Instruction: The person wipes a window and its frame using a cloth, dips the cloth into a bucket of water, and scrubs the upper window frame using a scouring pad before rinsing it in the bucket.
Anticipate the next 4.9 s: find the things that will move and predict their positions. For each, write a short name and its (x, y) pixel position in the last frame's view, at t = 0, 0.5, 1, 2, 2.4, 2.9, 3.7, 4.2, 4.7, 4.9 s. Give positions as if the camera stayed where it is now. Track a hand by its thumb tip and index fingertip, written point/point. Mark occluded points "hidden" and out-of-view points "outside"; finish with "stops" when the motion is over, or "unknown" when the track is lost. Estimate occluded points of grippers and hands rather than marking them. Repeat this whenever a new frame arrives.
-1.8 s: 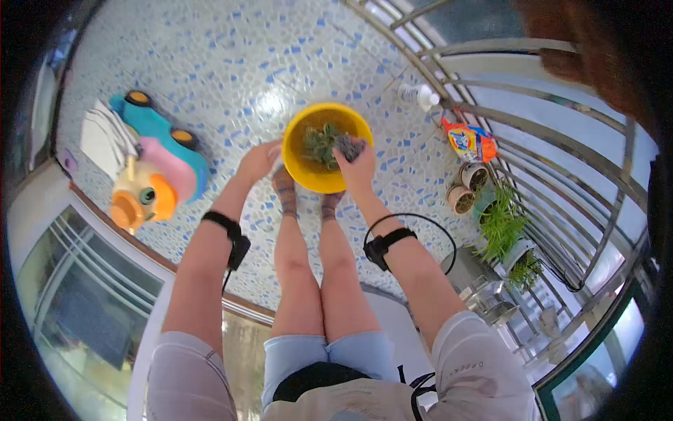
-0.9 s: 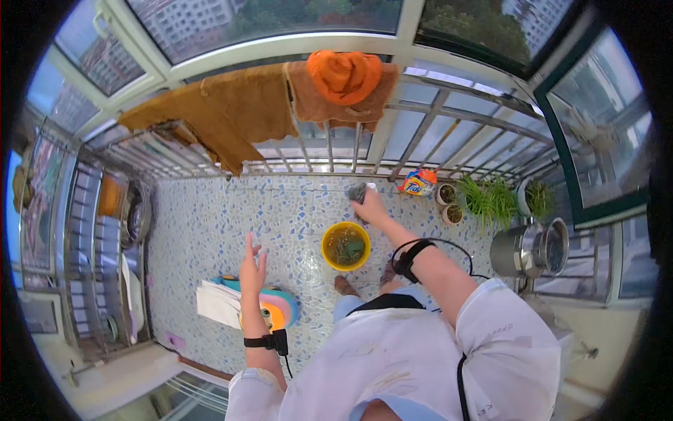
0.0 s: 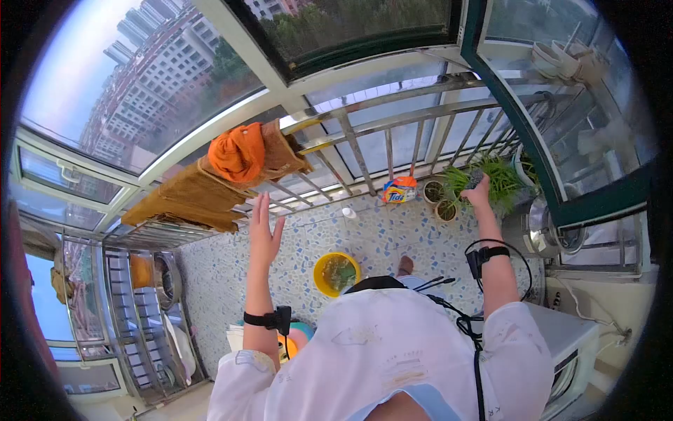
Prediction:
gray steel wool scouring pad: (474, 180) (480, 153) (435, 59) (362, 60) (364, 62) (358, 68) (335, 73) (319, 70) (322, 78) (330, 72)
left hand: (281, 215)/(268, 190) (320, 141)/(314, 116) (311, 100)/(310, 86) (321, 103)/(318, 87) stops
right hand: (459, 185)/(480, 168) (472, 162)/(477, 137) (429, 68)/(429, 44) (370, 62)/(360, 55) (372, 65)/(360, 57) (364, 72)/(353, 61) (351, 68)/(343, 62) (334, 71)/(329, 64) (334, 75)/(330, 70) (338, 72)/(334, 67)

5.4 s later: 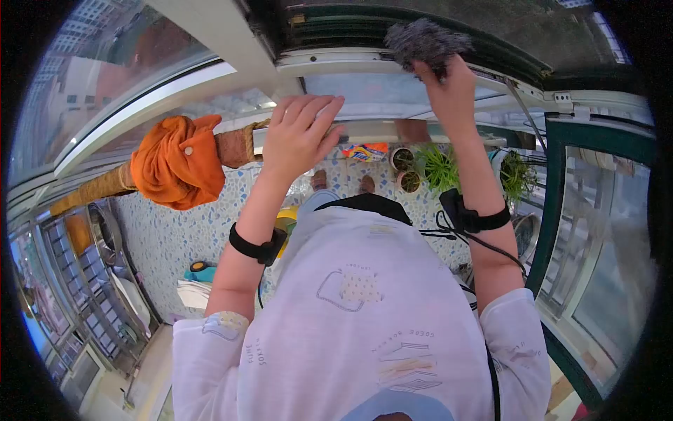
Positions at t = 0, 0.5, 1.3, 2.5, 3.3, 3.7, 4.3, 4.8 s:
gray steel wool scouring pad: (426, 45) (400, 56) (372, 52) (434, 48) (400, 70) (334, 54) (414, 52) (426, 57)
right hand: (413, 58)/(423, 46) (408, 64)/(414, 55) (389, 63)/(387, 56) (435, 61)/(444, 54) (416, 74)/(413, 64) (365, 61)/(359, 43) (447, 71)/(446, 63) (452, 72)/(451, 61)

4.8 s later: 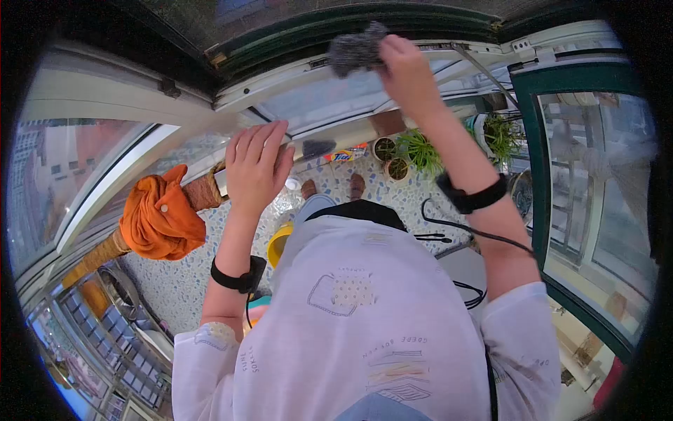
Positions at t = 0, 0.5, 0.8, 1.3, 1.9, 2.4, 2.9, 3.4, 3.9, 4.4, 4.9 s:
gray steel wool scouring pad: (357, 51) (385, 52) (375, 47) (374, 73) (411, 51) (379, 53) (441, 48) (437, 45) (333, 57) (456, 52) (332, 53)
left hand: (288, 146)/(284, 120) (290, 147)/(283, 120) (292, 147)/(285, 118) (369, 86)/(384, 47) (395, 67)/(404, 38) (372, 63)/(382, 36) (417, 46)/(425, 32) (423, 50)/(433, 28) (334, 64)/(341, 38) (435, 49)/(446, 33) (340, 63)/(341, 35)
right hand: (389, 56)/(385, 46) (409, 57)/(408, 46) (395, 55)/(393, 43) (387, 68)/(382, 50) (424, 63)/(424, 40) (389, 57)/(386, 44) (434, 56)/(433, 49) (440, 53)/(438, 44) (353, 62)/(353, 59) (448, 54)/(446, 40) (355, 64)/(352, 54)

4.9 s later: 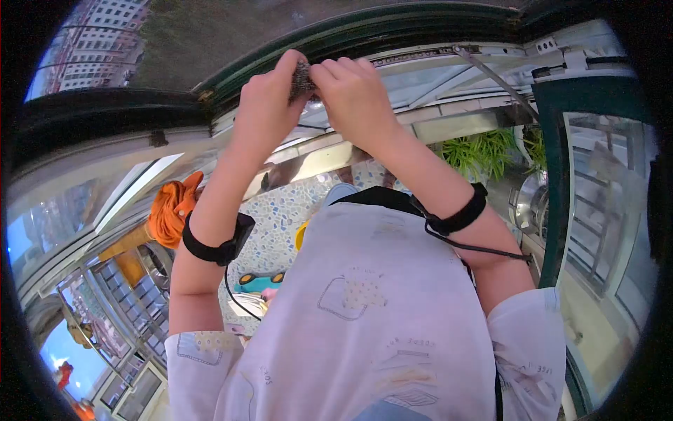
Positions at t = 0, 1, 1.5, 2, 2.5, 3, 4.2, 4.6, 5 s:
gray steel wool scouring pad: (302, 80) (400, 83) (400, 72) (415, 74) (375, 83) (379, 86) (432, 68) (371, 82) (314, 113)
left hand: (313, 88)/(308, 59) (390, 122)/(386, 71) (380, 93)/(388, 62) (394, 96)/(400, 64) (363, 109)/(367, 76) (360, 97)/(364, 76) (410, 83)/(409, 78) (349, 96)/(352, 86) (291, 125)/(297, 106)
right hand: (329, 87)/(323, 78) (422, 71)/(427, 57) (409, 64)/(399, 49) (433, 58)/(420, 46) (391, 66)/(385, 60) (383, 72)/(374, 63) (442, 54)/(423, 36) (378, 62)/(363, 52) (326, 77)/(318, 69)

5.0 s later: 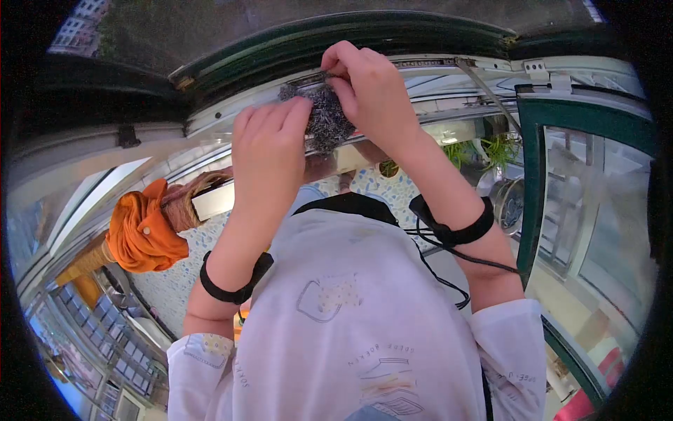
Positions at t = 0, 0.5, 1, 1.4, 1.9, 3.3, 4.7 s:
gray steel wool scouring pad: (324, 114) (374, 100) (392, 81) (316, 88) (431, 65) (492, 93) (475, 69)
left hand: (296, 126)/(306, 104) (344, 118)/(356, 85) (322, 166)/(324, 138) (310, 166)/(311, 139) (309, 151)/(311, 125) (351, 153)/(364, 130) (396, 161)/(431, 144)
right hand: (339, 75)/(333, 65) (370, 115)/(372, 77) (385, 92)/(389, 60) (324, 102)/(308, 72) (427, 73)/(420, 56) (488, 103)/(492, 81) (465, 82)/(465, 65)

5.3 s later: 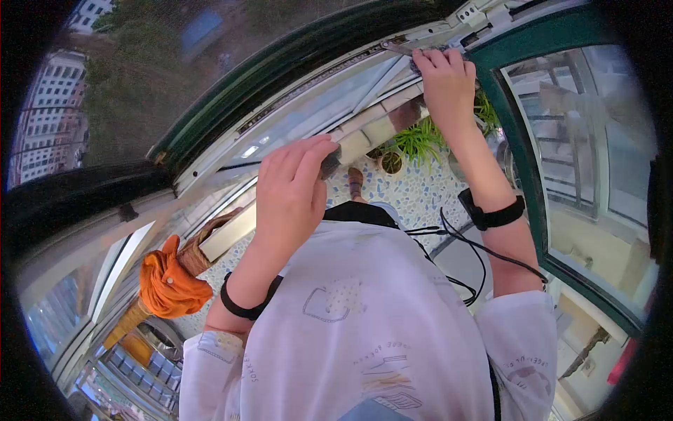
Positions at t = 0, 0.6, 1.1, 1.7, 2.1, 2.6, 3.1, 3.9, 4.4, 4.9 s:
gray steel wool scouring pad: (429, 57) (383, 40) (385, 43) (396, 43) (435, 60) (450, 70) (458, 72) (405, 46) (410, 49) (411, 45)
left hand: (305, 176)/(330, 145) (306, 173)/(321, 145) (309, 170)/(320, 148) (319, 162)/(333, 142) (333, 162)/(349, 142) (328, 164)/(343, 142) (327, 161)/(344, 137) (310, 179)/(322, 156) (308, 180)/(319, 154) (305, 178)/(316, 153)
right hand: (425, 66)/(415, 46) (381, 52)/(378, 34) (388, 56)/(380, 39) (387, 47)/(390, 36) (430, 67)/(427, 56) (441, 75)/(438, 59) (447, 86)/(448, 61) (392, 62)/(386, 35) (401, 69)/(393, 46) (400, 61)/(390, 40)

